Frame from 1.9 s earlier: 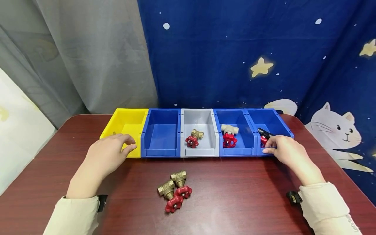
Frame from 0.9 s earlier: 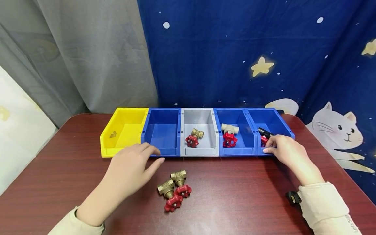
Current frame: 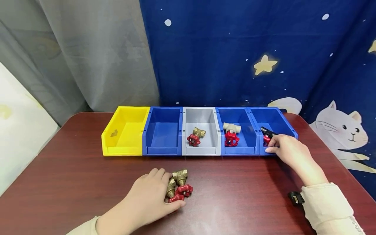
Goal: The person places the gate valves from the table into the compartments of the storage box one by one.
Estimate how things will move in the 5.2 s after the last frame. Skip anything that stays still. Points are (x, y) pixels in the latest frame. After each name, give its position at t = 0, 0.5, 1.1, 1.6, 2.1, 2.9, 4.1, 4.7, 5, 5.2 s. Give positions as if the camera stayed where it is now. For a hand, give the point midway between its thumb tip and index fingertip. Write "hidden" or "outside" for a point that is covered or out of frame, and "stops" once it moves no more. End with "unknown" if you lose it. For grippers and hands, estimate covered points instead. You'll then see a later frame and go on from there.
brass gate valve with red handwheel: (172, 195) (172, 194) (172, 192) (163, 189) (163, 165) (165, 132) (173, 133) (172, 135) stops
left hand: (174, 191) (173, 193) (172, 191) (166, 188) (166, 163) (166, 132) (172, 134) (170, 137) stops

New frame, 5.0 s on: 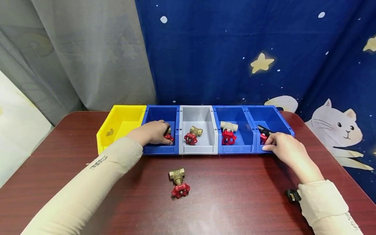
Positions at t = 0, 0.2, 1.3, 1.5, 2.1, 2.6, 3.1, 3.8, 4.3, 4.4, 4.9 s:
left hand: (167, 136) (167, 136) (166, 137) (168, 141) (177, 163) (184, 176) (184, 182) (181, 181) (181, 183) (181, 183) (179, 175)

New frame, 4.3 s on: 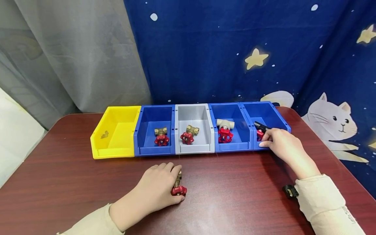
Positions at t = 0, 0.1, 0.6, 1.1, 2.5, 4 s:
brass gate valve with red handwheel: (177, 183) (177, 183) (172, 178) (157, 177) (118, 157) (119, 131)
left hand: (178, 183) (178, 183) (176, 175) (161, 174) (119, 154) (119, 131)

